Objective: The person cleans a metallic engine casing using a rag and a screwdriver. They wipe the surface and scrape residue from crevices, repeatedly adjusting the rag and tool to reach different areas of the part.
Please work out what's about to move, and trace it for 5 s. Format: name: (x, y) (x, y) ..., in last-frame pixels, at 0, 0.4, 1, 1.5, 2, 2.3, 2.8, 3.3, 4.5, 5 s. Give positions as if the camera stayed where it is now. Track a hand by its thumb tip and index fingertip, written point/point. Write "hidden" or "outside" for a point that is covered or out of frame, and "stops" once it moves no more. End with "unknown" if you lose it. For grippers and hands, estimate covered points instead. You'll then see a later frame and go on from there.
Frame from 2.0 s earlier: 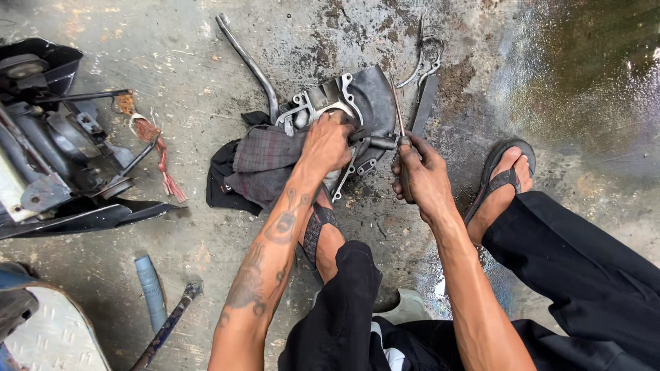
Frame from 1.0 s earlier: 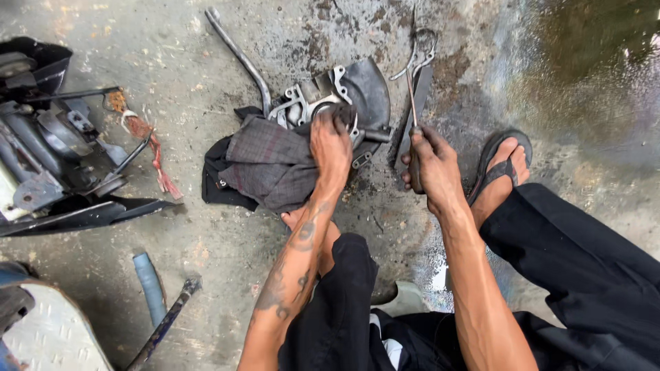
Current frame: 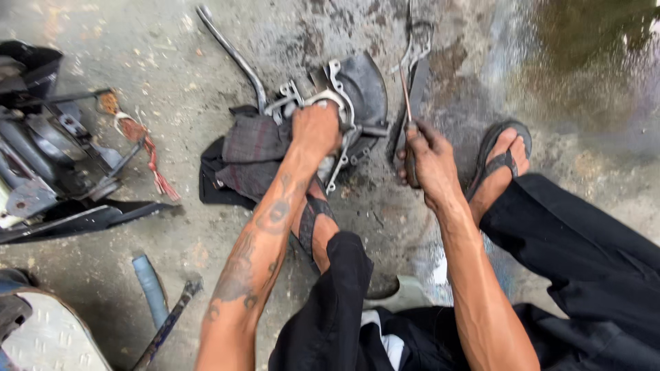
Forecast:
dark grey checked rag: (255, 155) (251, 148) (253, 149) (255, 148) (262, 148) (269, 153) (268, 144) (264, 131) (297, 124) (269, 140)
screwdriver: (409, 124) (417, 116) (417, 123) (418, 121) (413, 120) (419, 120) (420, 113) (423, 117) (430, 118) (422, 119)
left hand: (334, 137)/(337, 120) (327, 140)/(329, 126) (330, 135)/(333, 126) (332, 110)/(328, 113) (330, 139)/(339, 130) (348, 150)/(355, 121) (327, 130)/(334, 102) (290, 102)/(283, 80) (311, 87)/(318, 85) (340, 104)/(348, 95)
right hand: (412, 129)/(406, 122) (418, 126)/(413, 118) (420, 124)/(415, 118) (420, 125)/(415, 118) (414, 127)/(410, 119) (421, 125)/(417, 117) (422, 121)/(416, 112) (426, 123)/(422, 114) (431, 122)/(421, 114) (424, 121)/(416, 111)

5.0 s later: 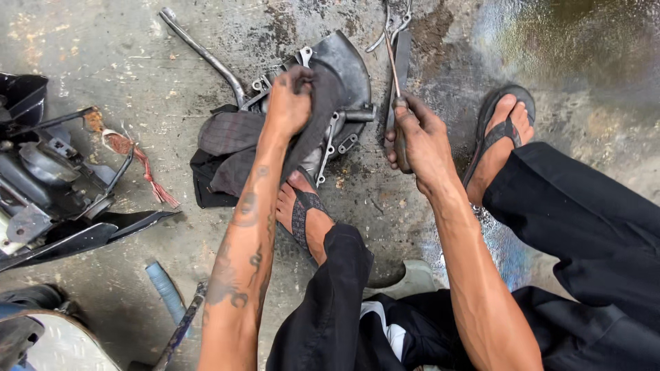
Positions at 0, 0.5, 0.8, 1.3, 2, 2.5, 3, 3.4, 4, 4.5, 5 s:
dark grey checked rag: (253, 142) (248, 147) (246, 147) (257, 146) (250, 143) (260, 145) (189, 137) (261, 133) (257, 130) (235, 117) (230, 110)
left hand: (320, 95)/(327, 84) (320, 123)/(325, 124) (324, 121)/(321, 100) (320, 140)/(328, 114) (316, 136)/(314, 108) (330, 133)/(326, 106) (136, 144)/(142, 123) (326, 138)/(333, 115) (326, 125)/(329, 103) (193, 41)/(205, 9) (287, 91)/(293, 77)
right hand: (400, 104)/(394, 93) (400, 108)/(394, 99) (390, 111)/(385, 101) (388, 112)/(382, 103) (390, 109)/(386, 99) (390, 109)/(386, 97) (405, 104)/(404, 91) (393, 107)/(390, 98) (411, 101)/(407, 92) (405, 105)/(403, 89) (409, 109)/(404, 99)

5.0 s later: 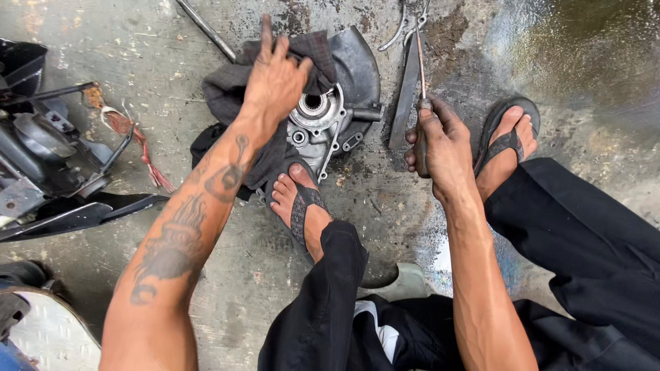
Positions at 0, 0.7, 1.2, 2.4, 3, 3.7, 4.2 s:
dark grey checked rag: (237, 98) (250, 90) (249, 91) (255, 100) (242, 81) (282, 123) (237, 156)
screwdriver: (424, 103) (428, 99) (426, 101) (416, 103) (411, 106) (399, 115) (384, 117)
left hand: (298, 84)/(304, 71) (285, 119)/(291, 109) (291, 109)/(298, 95) (308, 132)/(305, 116) (173, 28)/(163, 23) (273, 121)/(257, 109) (228, 149)/(200, 125)
right hand: (422, 113)/(416, 104) (430, 102)/(422, 94) (428, 106)/(420, 97) (416, 110)/(410, 99) (411, 116)/(407, 101) (399, 120)/(394, 111) (383, 125)/(381, 113)

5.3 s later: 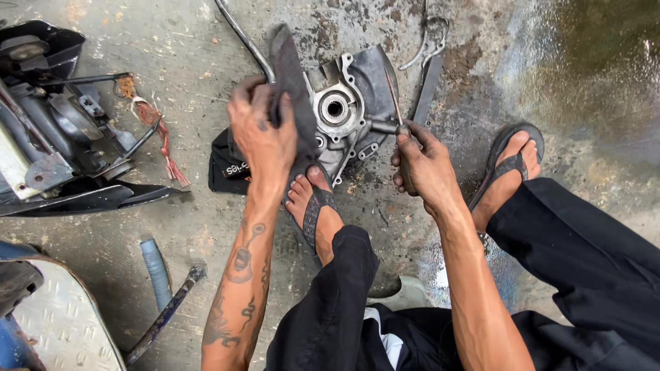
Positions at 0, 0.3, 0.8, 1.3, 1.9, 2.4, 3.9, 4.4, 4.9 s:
dark grey checked rag: (293, 103) (271, 132) (282, 137) (278, 138) (276, 140) (275, 140) (268, 144) (265, 143) (275, 134)
screwdriver: (401, 128) (397, 125) (364, 150) (360, 140) (370, 140) (372, 138) (366, 133) (359, 150) (388, 114)
left hand: (288, 99)/(282, 96) (339, 133)/(339, 109) (350, 174)/(343, 145) (345, 156)/(333, 144) (337, 118)/(327, 116) (326, 115)/(319, 110) (328, 135)/(324, 127) (324, 131)/(318, 132) (350, 100)/(323, 71)
right hand: (403, 133)/(400, 125) (398, 132)/(394, 124) (361, 161)/(367, 146) (360, 153)/(364, 138) (368, 152)/(373, 133) (368, 149)/(370, 129) (359, 141)/(361, 129) (356, 164)/(357, 152) (386, 123)/(386, 108)

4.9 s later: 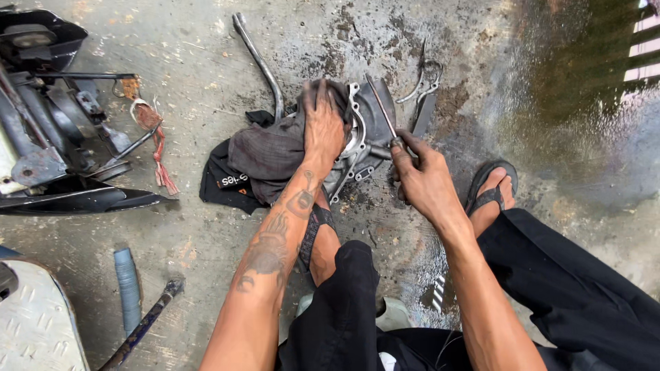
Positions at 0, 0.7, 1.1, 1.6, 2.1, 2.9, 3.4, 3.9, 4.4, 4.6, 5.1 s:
dark grey checked rag: (276, 149) (280, 148) (279, 147) (295, 147) (295, 155) (265, 146) (274, 146) (293, 139) (263, 148) (270, 139) (295, 156)
screwdriver: (396, 140) (410, 139) (418, 136) (427, 126) (439, 131) (441, 128) (436, 127) (443, 129) (447, 130) (455, 128) (444, 127)
left hand: (351, 124)/(329, 96) (342, 117)/(331, 97) (349, 125)/(334, 96) (314, 77)/(323, 73) (326, 95)/(328, 85) (324, 95)/(331, 70) (344, 121)/(347, 97) (297, 80)/(305, 61) (324, 111)/(333, 90) (329, 129)/(333, 120) (302, 96)/(310, 73)
right hand: (395, 148)/(393, 135) (412, 145)/(405, 132) (420, 141)/(412, 130) (430, 130)/(424, 118) (442, 137)/(433, 122) (447, 136)/(437, 121) (440, 135)/(430, 122) (446, 134)/(437, 118) (452, 138)/(442, 123) (458, 134)/(447, 120) (448, 134)/(439, 118)

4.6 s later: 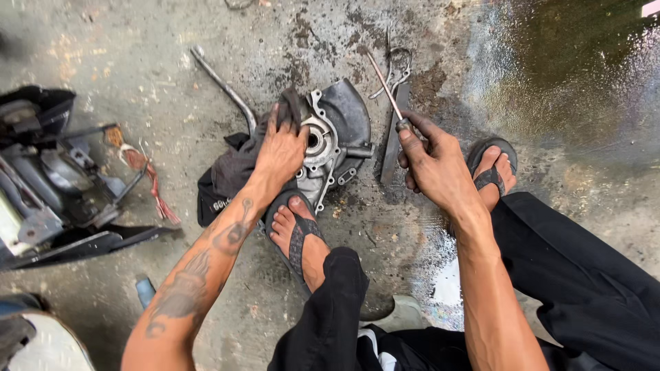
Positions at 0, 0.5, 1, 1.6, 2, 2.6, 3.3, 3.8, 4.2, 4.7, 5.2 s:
dark grey checked rag: (243, 163) (268, 175) (258, 153) (262, 165) (233, 154) (246, 148) (262, 161) (250, 166) (234, 156) (251, 160) (229, 161)
screwdriver: (402, 124) (392, 124) (398, 128) (394, 132) (388, 125) (393, 128) (382, 130) (383, 133) (385, 129) stops
left hand: (298, 141)/(302, 131) (262, 117)/(266, 92) (239, 103)/(237, 95) (246, 86)/(270, 93) (275, 126)/(285, 118) (231, 101)/(229, 85) (325, 140)/(317, 127) (300, 135)/(298, 121) (292, 114)/(285, 102) (324, 145)/(317, 134) (307, 69)/(303, 58)
right hand: (403, 130)/(396, 115) (394, 132)/(388, 114) (401, 135)/(394, 117) (396, 137)/(390, 118) (390, 134)/(383, 117) (395, 134)/(386, 118) (383, 141)/(377, 124) (384, 141)/(379, 124) (383, 140)/(378, 121) (389, 140)/(382, 122) (391, 136)/(382, 117)

